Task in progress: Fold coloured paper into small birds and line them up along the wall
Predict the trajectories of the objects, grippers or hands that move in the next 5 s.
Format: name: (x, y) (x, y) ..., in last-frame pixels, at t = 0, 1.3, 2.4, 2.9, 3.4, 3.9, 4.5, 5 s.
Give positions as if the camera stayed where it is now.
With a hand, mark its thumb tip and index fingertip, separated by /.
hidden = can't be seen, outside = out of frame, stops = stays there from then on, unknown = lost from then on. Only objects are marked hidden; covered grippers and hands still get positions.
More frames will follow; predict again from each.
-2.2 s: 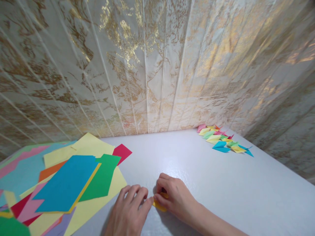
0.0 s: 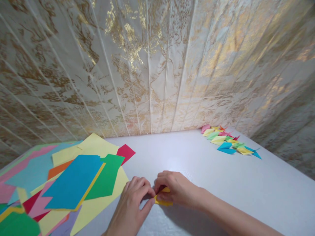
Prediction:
yellow folded paper bird: (163, 199) (160, 201) (156, 204) (154, 204) (157, 198) (155, 203) (162, 191) (152, 181)
left hand: (151, 198)/(153, 201) (149, 202)/(154, 206) (149, 208)/(147, 210) (150, 204)/(148, 208) (147, 203)/(151, 206) (149, 205)/(145, 213) (156, 203)/(150, 220) (148, 194)/(147, 202)
right hand: (160, 197)/(156, 197) (169, 208)/(162, 199) (163, 201)/(158, 206) (154, 202)/(156, 206) (156, 198)/(158, 203) (157, 199)/(159, 208) (146, 213)/(158, 207) (162, 181)/(164, 186)

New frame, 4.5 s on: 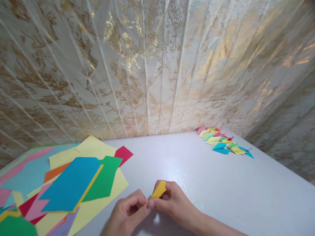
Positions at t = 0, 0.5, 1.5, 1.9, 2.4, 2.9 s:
yellow folded paper bird: (158, 191) (149, 182) (153, 189) (156, 190) stops
left hand: (153, 202)/(147, 219) (145, 193)/(144, 202) (148, 200)/(146, 206) (152, 203)/(152, 196) (150, 197)/(148, 195) (150, 196)/(146, 199)
right hand: (142, 212)/(154, 207) (159, 180)/(160, 186) (154, 190)/(153, 192) (152, 193)/(157, 195) (153, 194)/(157, 200) (152, 192)/(158, 198)

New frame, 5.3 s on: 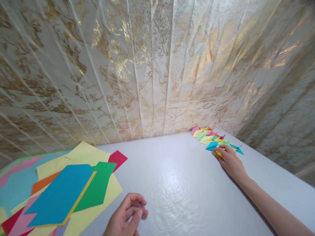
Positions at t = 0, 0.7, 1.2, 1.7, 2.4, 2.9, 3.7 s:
green paper sheet: (96, 186) (96, 186) (96, 186) (96, 186) (96, 186) (97, 183) (96, 177)
right hand: (215, 153)/(213, 151) (214, 153)/(211, 151) (212, 149)/(209, 150) (159, 179)/(148, 173) (104, 203)/(102, 180) (107, 196)/(103, 180) (106, 173)/(108, 181)

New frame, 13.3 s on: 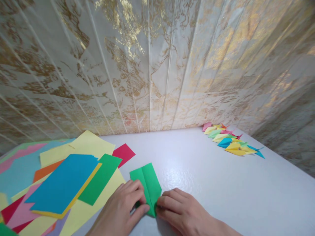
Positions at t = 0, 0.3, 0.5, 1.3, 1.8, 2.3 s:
left hand: (144, 205)/(141, 212) (145, 202)/(143, 208) (146, 200)/(143, 205) (149, 202)/(145, 205) stops
right hand: (160, 216)/(156, 217) (158, 220)/(153, 217) (155, 223)/(152, 220) (155, 221)/(151, 220) (156, 222)/(149, 219) (161, 214)/(148, 219)

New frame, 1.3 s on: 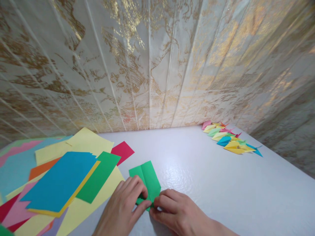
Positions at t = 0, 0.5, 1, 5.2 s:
left hand: (148, 199)/(144, 203) (144, 201)/(145, 202) (144, 201)/(145, 201) (146, 235)/(142, 209)
right hand: (155, 219)/(151, 217) (155, 219)/(148, 216) (161, 212)/(148, 216) (156, 200)/(146, 210)

